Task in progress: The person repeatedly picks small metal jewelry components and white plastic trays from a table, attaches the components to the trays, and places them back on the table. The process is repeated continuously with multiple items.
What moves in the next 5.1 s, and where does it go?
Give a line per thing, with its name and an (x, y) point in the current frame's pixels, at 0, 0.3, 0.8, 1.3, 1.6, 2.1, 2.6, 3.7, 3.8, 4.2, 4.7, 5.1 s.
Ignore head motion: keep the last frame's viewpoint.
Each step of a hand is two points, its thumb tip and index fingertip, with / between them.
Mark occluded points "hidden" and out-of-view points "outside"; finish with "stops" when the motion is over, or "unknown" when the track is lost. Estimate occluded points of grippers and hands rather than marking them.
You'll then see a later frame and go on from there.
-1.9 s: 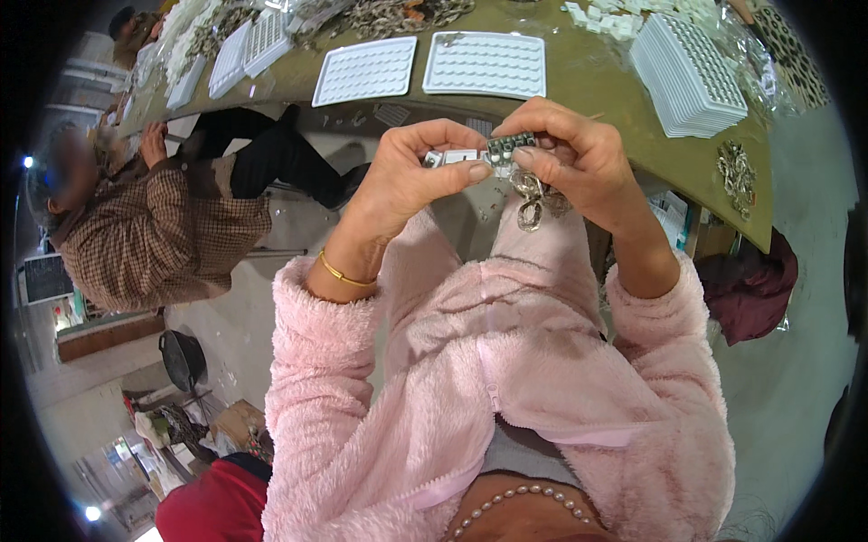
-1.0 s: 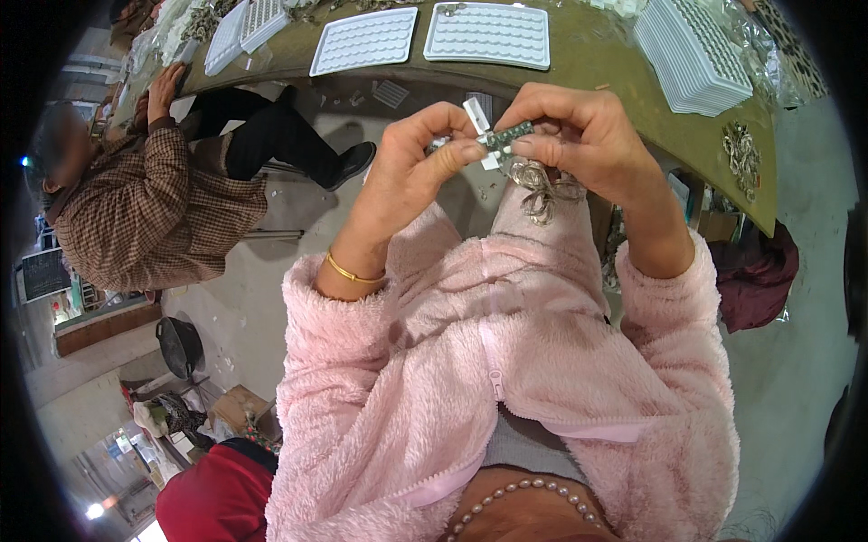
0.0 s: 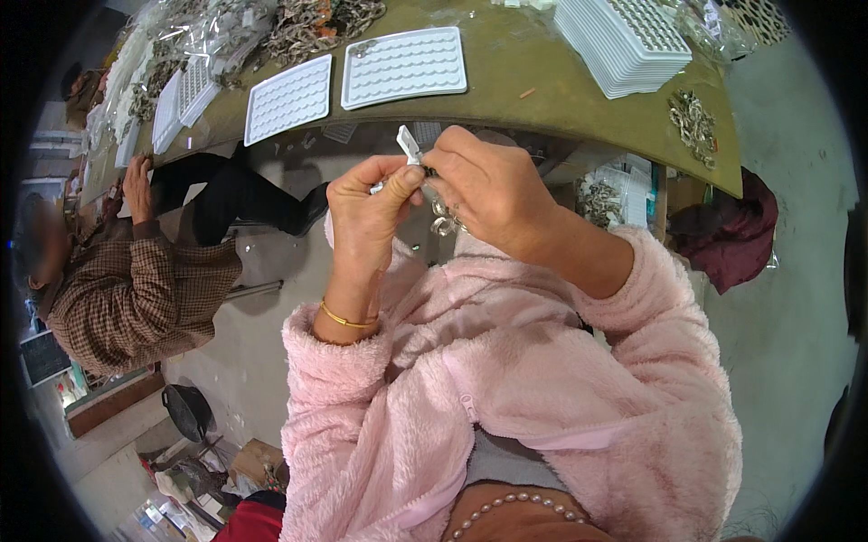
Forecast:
small white hinged plastic case: (411, 149) (398, 135) (397, 155) (375, 154) (370, 150) (408, 139) (415, 135) (359, 139) (342, 145) (336, 157) stops
green circuit strip with bundled light wires: (442, 203) (506, 123) (547, 78) stops
left hand: (418, 167)/(419, 166) (401, 147)/(408, 147) (412, 167)/(411, 150) (388, 166)/(392, 143) (383, 155)/(392, 143) (427, 147)/(420, 126) (422, 145)/(437, 127) (376, 168)/(369, 140) (358, 168)/(356, 143) (345, 178)/(354, 166) stops
right hand: (439, 183)/(430, 166) (500, 102)/(501, 92) (461, 125)/(449, 101) (430, 166)/(436, 159) (431, 144)/(437, 134) (459, 148)/(465, 144) (465, 138)/(462, 135) (380, 166)/(379, 158) (373, 119)/(366, 109) (386, 44)/(381, 41) (386, 40)/(382, 35) (380, 45)/(375, 38)

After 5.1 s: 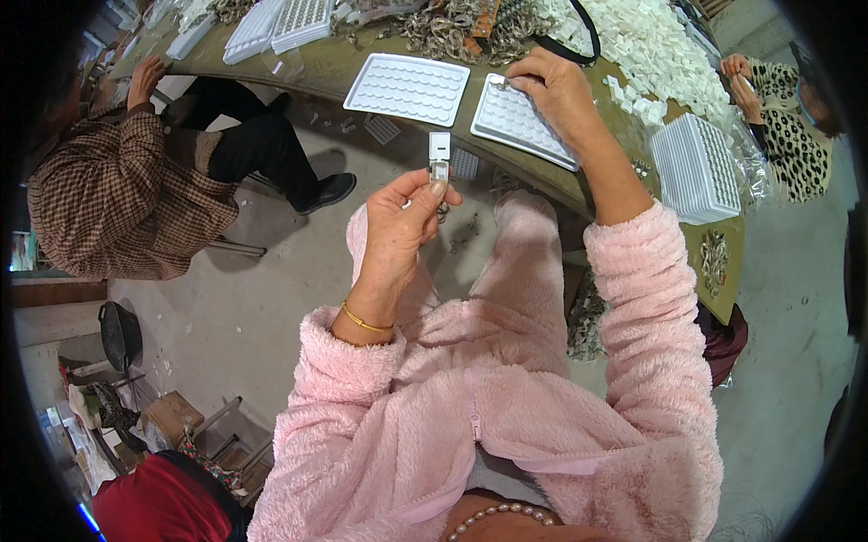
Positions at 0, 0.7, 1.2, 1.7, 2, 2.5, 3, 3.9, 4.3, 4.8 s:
small white hinged plastic case: (439, 157) (438, 149) (446, 147) (452, 166) (452, 162) (455, 160) (451, 167) (445, 177) (485, 186) (492, 201)
left hand: (441, 183)/(450, 176) (442, 177)/(453, 172) (454, 184)/(457, 165) (447, 182)/(455, 189) (452, 175)/(461, 186) (455, 180)/(466, 177) (448, 194)/(464, 191) (448, 203)/(452, 197) (475, 210)/(488, 211) (487, 226)/(495, 227)
right hand: (513, 82)/(512, 73) (512, 83)/(510, 71) (462, 165)/(465, 155) (507, 85)/(510, 87) (500, 92)/(510, 94) (473, 184)/(470, 173) (470, 197)/(473, 188) (503, 185)/(492, 175) (489, 197)/(483, 192) (493, 207)/(494, 196)

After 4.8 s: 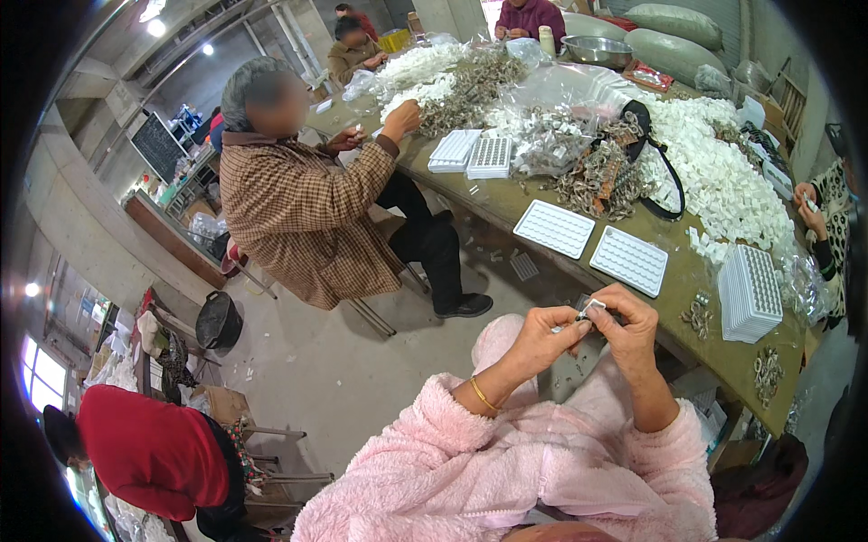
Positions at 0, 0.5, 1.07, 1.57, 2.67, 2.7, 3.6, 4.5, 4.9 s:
small white hinged plastic case: (591, 309) (593, 319) (583, 323) (582, 329) (594, 327) (595, 328) (596, 327) (565, 326) (533, 318)
left hand: (586, 326)/(591, 330) (577, 327)/(593, 329) (570, 314)/(584, 325) (570, 319)/(583, 334) (585, 326)/(596, 330) (586, 327)/(598, 331) (588, 326)/(599, 325) (570, 339)/(573, 309) (530, 323)/(539, 308)
right hand: (591, 311)/(592, 305) (591, 321)/(592, 312) (578, 335)/(586, 307) (580, 337)/(589, 312) (678, 292)/(681, 285) (680, 288)/(684, 282) (668, 324)/(672, 314) (584, 299)/(579, 295) (562, 304)/(559, 296)

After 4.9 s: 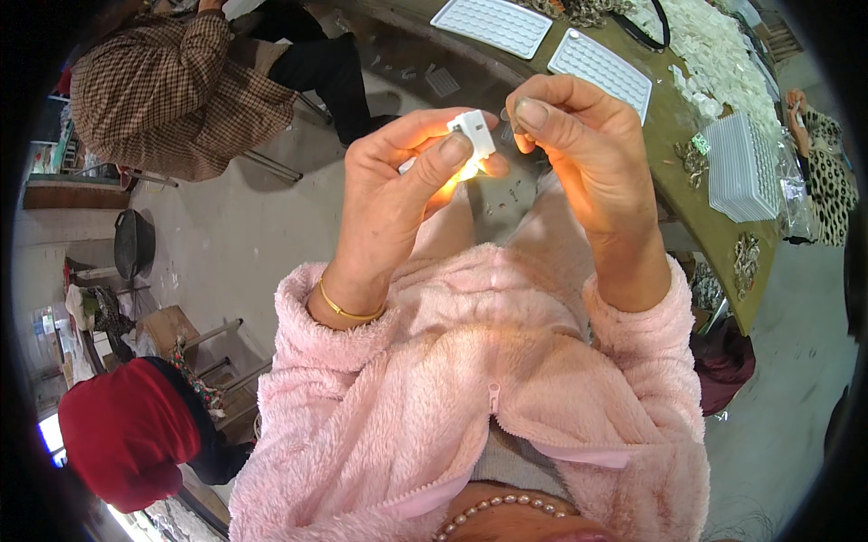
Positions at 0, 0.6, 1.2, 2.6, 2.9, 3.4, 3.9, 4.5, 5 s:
small white hinged plastic case: (471, 135) (459, 132) (466, 135) (572, 11) outside hidden hidden hidden hidden
green circuit strip with bundled light wires: (693, 157) (693, 157) (693, 157) (693, 157) (693, 157) (678, 140) (683, 140) (656, 166) (578, 158)
small white hinged plastic case: hidden hidden hidden hidden hidden hidden hidden (620, 121) (554, 114)
left hand: (467, 144)/(479, 119) (459, 143)/(466, 110) (448, 126)/(479, 124) outside/(590, 13) outside (660, 12)/(661, 9) (660, 83)/(656, 68) (612, 126)/(617, 117) (543, 131)/(548, 110)
right hand: (524, 114)/(515, 101) (505, 105)/(492, 81) (493, 128)/(490, 114) (682, 146)/(693, 134) (687, 143)/(690, 125) (675, 151)/(676, 139) (675, 131)/(686, 118) (647, 153)/(647, 132) (572, 136)/(570, 120)

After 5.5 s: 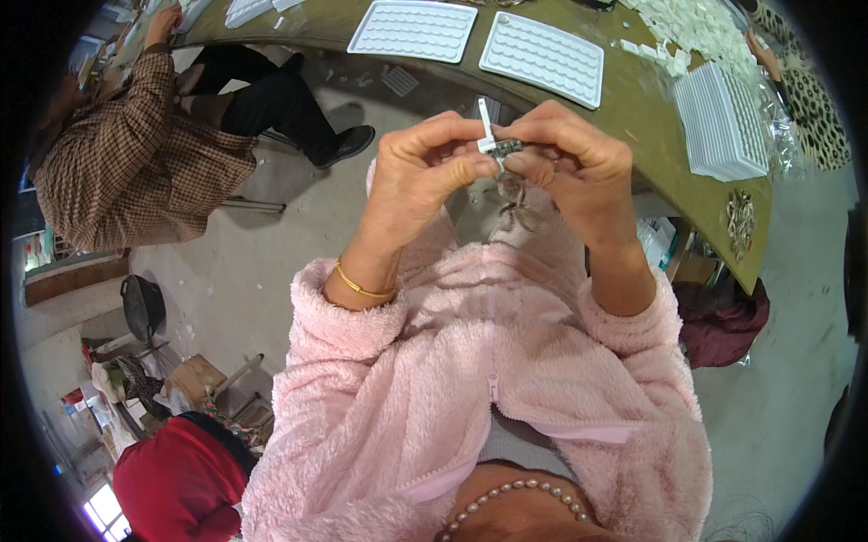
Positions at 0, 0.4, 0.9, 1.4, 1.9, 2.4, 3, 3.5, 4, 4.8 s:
green circuit strip with bundled light wires: (511, 179) (510, 185) (637, 125) (646, 124) stops
small white hinged plastic case: (486, 131) (492, 140) (479, 114) (498, 134) (495, 125) (493, 120) (494, 125) (504, 126) (512, 137) (508, 122)
left hand: (491, 161)/(493, 132) (505, 164)/(503, 153) (489, 130)/(500, 112) (506, 148)/(513, 121) (486, 129)/(520, 124) (505, 132)/(521, 119) (510, 143)/(521, 125) (520, 148)/(525, 124) (520, 156)/(526, 128) (508, 140)/(533, 126)
right hand: (511, 161)/(506, 136) (515, 172)/(510, 148) (654, 117)/(649, 92) (527, 158)/(539, 146) (539, 154)/(542, 144) (546, 150)/(545, 140) (542, 158)/(546, 152) (541, 156)/(548, 152) (546, 147)/(549, 145) (528, 147)/(543, 132)

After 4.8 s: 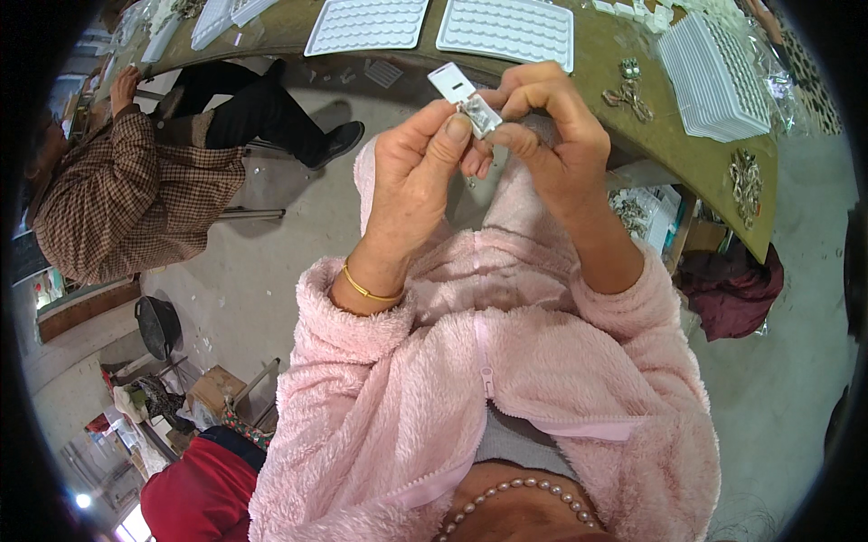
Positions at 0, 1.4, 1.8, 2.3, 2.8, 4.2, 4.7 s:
small white hinged plastic case: (465, 100) (414, 79) (396, 68) (413, 64) (423, 93) (393, 104) (452, 95)
empty white plastic tray: (505, 30) (505, 30) (505, 30) (505, 30) (503, 23) (374, 17) (360, 18)
left hand: (466, 120)/(497, 101) (420, 94)/(435, 84) (398, 91)/(415, 86) (421, 93)/(439, 86) (424, 112)/(436, 115) (396, 123)/(411, 118) (453, 115)/(467, 114)
right hand: (490, 124)/(506, 106) outside (468, 0)/outside (427, 81)/(422, 73) (528, 62)/(538, 52) (413, 32)/(401, 17) (570, 63)/(571, 52)

